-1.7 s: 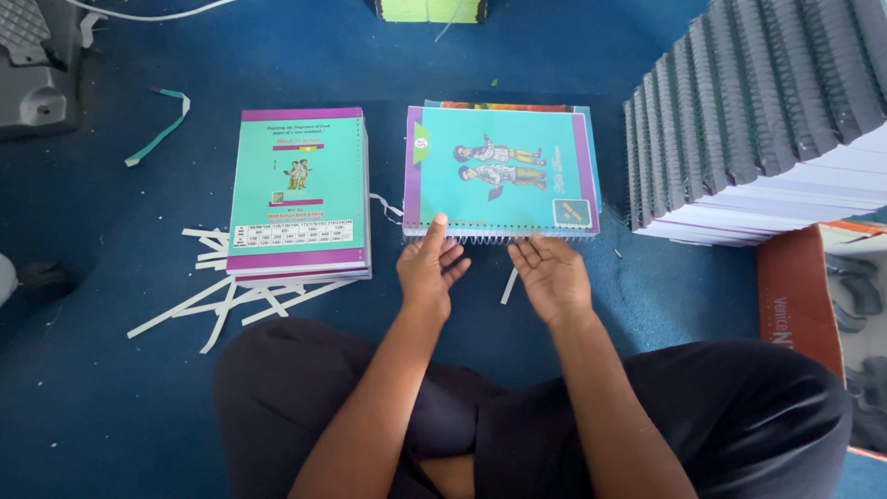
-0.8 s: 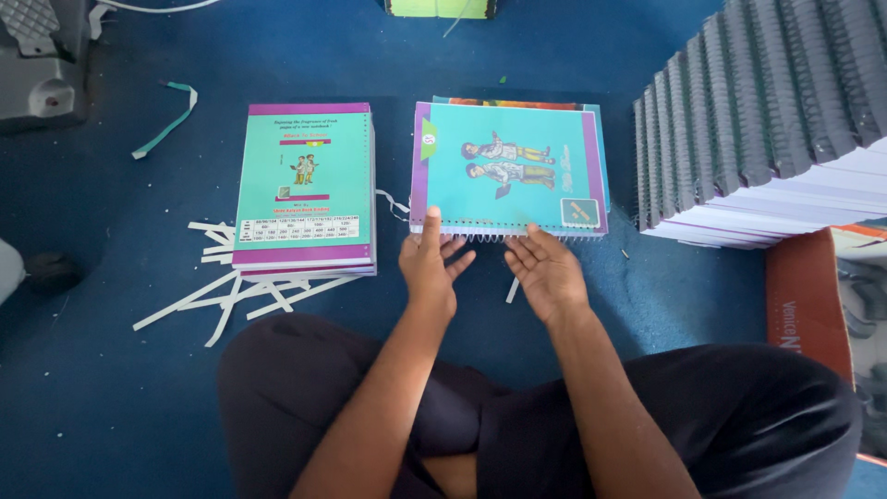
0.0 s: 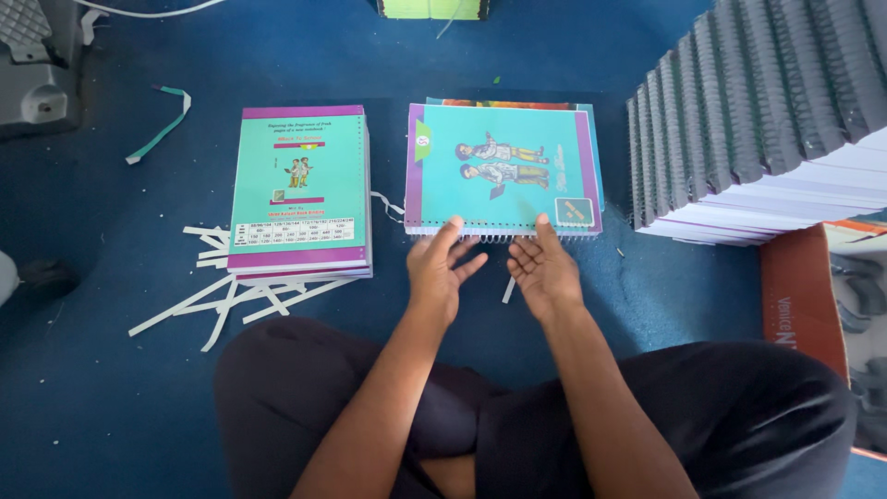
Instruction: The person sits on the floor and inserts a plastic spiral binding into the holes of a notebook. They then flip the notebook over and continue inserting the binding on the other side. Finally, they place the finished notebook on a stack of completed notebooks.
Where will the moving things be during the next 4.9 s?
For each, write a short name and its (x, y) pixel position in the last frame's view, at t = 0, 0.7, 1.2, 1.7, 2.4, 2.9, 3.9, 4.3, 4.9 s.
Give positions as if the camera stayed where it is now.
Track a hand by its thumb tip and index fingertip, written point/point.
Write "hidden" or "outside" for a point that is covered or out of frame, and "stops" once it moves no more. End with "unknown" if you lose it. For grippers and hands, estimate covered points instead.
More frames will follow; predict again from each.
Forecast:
teal and purple spiral-bound notebook: (503, 168) (507, 168) (503, 169) (509, 171) (518, 209) (514, 225) (503, 225) stops
left hand: (453, 223)/(457, 222) (455, 224)/(463, 227) (413, 211)/(421, 214) (399, 204)/(411, 186) (410, 206)/(388, 182) (416, 210)/(403, 187) (430, 217)/(410, 190) (410, 208)/(370, 162) (611, 221)/(605, 195)
right hand: (543, 217)/(529, 234) (573, 215)/(550, 232) (583, 222)/(566, 227) (636, 212)/(617, 190) (634, 211)/(652, 184) (626, 212)/(637, 194) (579, 226)/(591, 200) (588, 227)/(597, 207) (592, 228)/(600, 204)

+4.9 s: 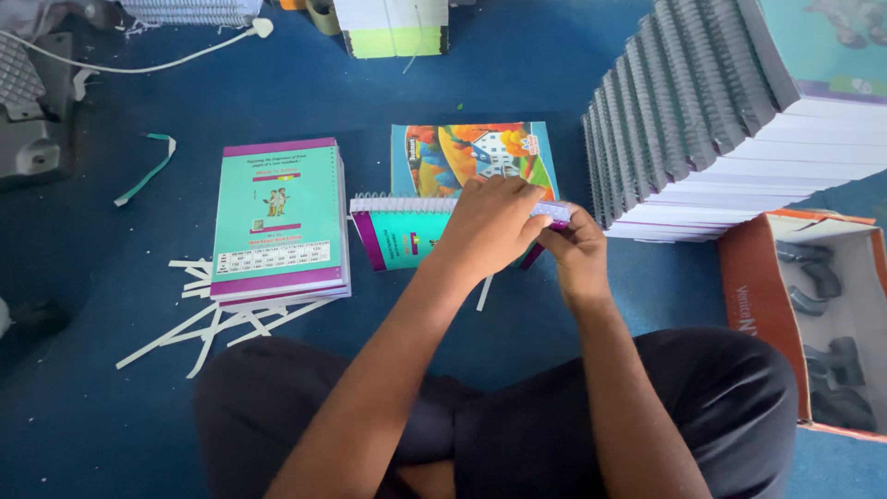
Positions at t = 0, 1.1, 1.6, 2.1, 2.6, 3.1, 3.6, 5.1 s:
left hand: (548, 219)/(540, 197) (551, 206)/(558, 187) (551, 211)/(557, 202) (549, 211)/(558, 199) (550, 208)/(555, 197) (557, 206)/(563, 199) (556, 210)/(571, 195) (557, 203)/(566, 182)
right hand: (539, 230)/(545, 207) (570, 216)/(561, 210) (572, 214)/(561, 212) (570, 217)/(563, 216) (569, 212)/(560, 216) (576, 204)/(566, 205) (579, 203)/(568, 201) (577, 195)/(567, 194)

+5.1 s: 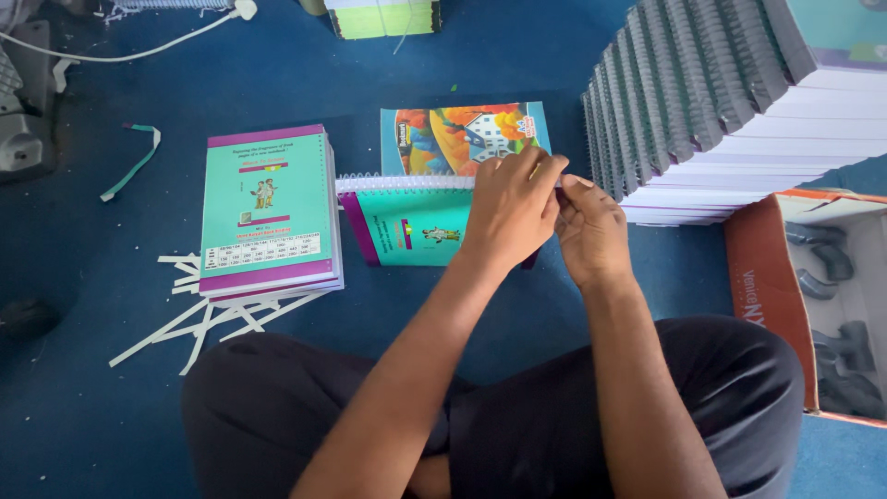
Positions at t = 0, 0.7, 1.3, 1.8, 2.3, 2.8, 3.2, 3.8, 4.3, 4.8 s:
teal and purple spiral-bound notebook: (446, 219) (448, 218) (453, 215) (455, 213) (460, 214) (458, 215) (456, 217) (448, 234) (429, 210) (471, 220)
left hand: (554, 189)/(563, 167) (549, 194)/(549, 169) (362, 214)/(302, 159) (382, 212)/(369, 195) (388, 223)/(369, 200) (369, 232)/(349, 208) (467, 219)/(453, 148) (452, 224)/(442, 190) (408, 194)/(430, 161) (472, 196)/(476, 199)
right hand: (575, 181)/(564, 179) (568, 186)/(569, 172) (532, 211)/(547, 173) (522, 204)/(540, 187) (516, 221)/(531, 194) (515, 231)/(522, 212) (513, 240)/(515, 217) (513, 282)/(506, 247) (561, 229)/(504, 235) (483, 237)/(443, 236)

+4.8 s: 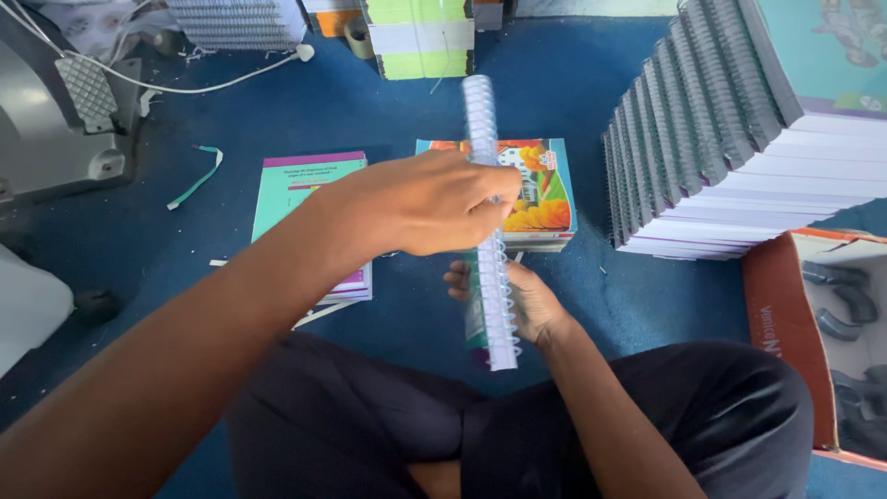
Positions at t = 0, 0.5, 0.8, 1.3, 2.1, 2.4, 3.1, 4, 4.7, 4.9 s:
teal and purple spiral-bound notebook: (488, 236) (474, 226) (477, 235) (473, 243) (462, 246) (471, 242) (470, 237) stops
left hand: (488, 211)/(492, 215) (472, 214)/(485, 206) (461, 235)/(473, 231) (453, 244)/(462, 242) (395, 236)/(376, 206) (401, 234)/(391, 215) (393, 214)/(373, 180) (555, 225)/(556, 208) (564, 231)/(564, 215) (562, 230)/(565, 214)
right hand: (498, 254)/(463, 253) (485, 257)/(469, 253) (503, 296)/(522, 313) (529, 248)/(560, 200) (525, 247)/(535, 222) (533, 245)/(545, 220) (535, 243)/(545, 222) (572, 231)/(567, 220) (576, 225)/(565, 220) (579, 226)/(566, 222)

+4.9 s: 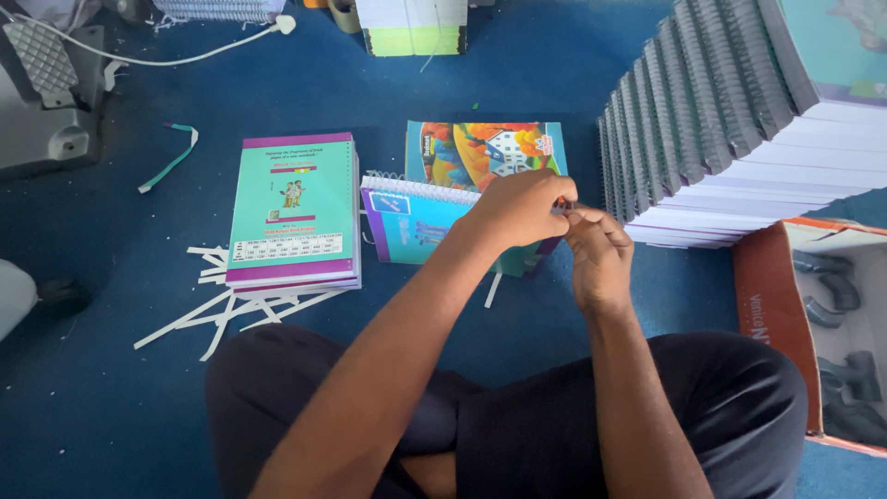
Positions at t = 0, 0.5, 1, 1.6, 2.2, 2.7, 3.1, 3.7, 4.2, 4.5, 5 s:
left hand: (564, 221)/(567, 204) (562, 223)/(564, 205) (564, 214)/(558, 196) (560, 209)/(566, 190) (558, 212)/(556, 213) (560, 212)/(558, 205) (555, 219)/(564, 211) (561, 216)/(562, 200) (558, 219)/(552, 204) (557, 220)/(551, 204) (521, 230)/(524, 201)
right hand: (581, 216)/(568, 211) (583, 215)/(571, 212) (576, 218)/(568, 220) (578, 210)/(573, 210) (577, 212)/(574, 213) (583, 207)/(572, 208) (582, 204)/(571, 205) (580, 203)/(576, 206) (580, 206)/(575, 213) (579, 207)/(574, 210) (552, 236)/(555, 197)

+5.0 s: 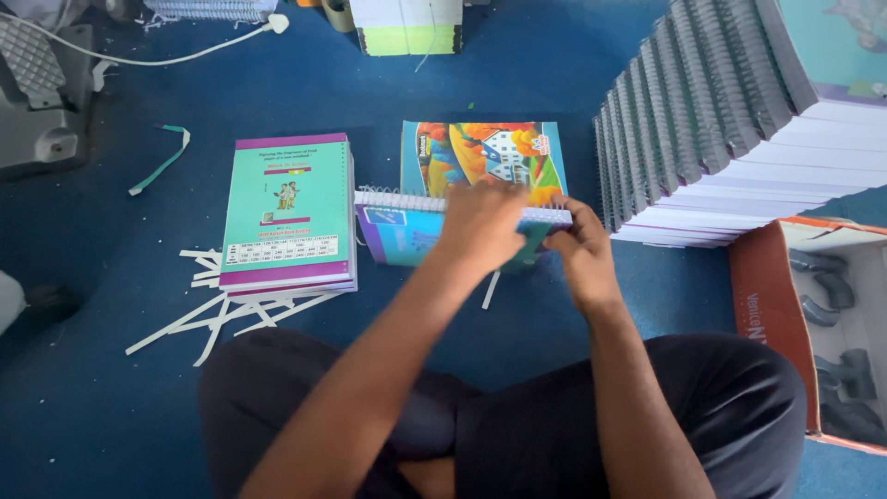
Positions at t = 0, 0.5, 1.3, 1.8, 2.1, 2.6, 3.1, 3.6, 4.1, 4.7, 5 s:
teal and purple spiral-bound notebook: (462, 233) (464, 233) (468, 227) (473, 226) (473, 227) (473, 215) (587, 86) outside outside outside outside
left hand: (518, 230)/(521, 201) (387, 228)/(379, 196) (399, 229)/(389, 207) (462, 213)/(466, 173) (465, 221)/(472, 200) (456, 193)/(453, 169) (517, 83)/(511, 69) outside outside outside outside
right hand: (549, 236)/(552, 197) (527, 234)/(536, 214) (523, 236)/(536, 213) (527, 241)/(532, 219) (530, 240)/(539, 214) (569, 222)/(617, 199) (652, 173)/(645, 147) outside outside outside outside

